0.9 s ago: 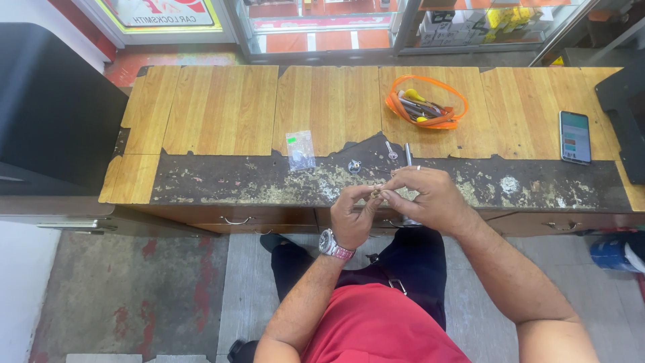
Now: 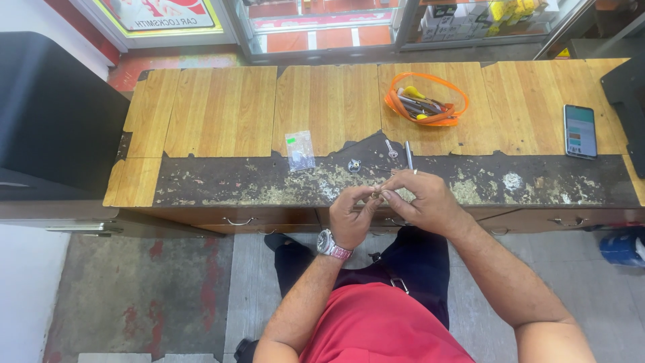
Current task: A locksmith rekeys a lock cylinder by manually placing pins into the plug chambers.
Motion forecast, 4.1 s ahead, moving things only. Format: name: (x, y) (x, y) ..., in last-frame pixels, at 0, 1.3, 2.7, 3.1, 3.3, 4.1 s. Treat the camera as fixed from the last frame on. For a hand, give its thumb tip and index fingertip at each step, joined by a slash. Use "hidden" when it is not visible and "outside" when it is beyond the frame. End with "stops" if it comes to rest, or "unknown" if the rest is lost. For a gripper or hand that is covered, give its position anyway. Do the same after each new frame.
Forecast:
small brass lock plug: (378, 191) (379, 192) (368, 188) (369, 185) (376, 168) (358, 162)
left hand: (380, 195)/(373, 190) (374, 195)/(372, 184) (367, 196)/(367, 186) (368, 197)/(364, 177) (359, 180)/(347, 156) (358, 170)/(352, 160)
right hand: (383, 190)/(382, 191) (379, 199)/(370, 186) (368, 190)/(370, 188) (372, 187)/(375, 185) (373, 171)/(375, 169) (361, 162)/(363, 159)

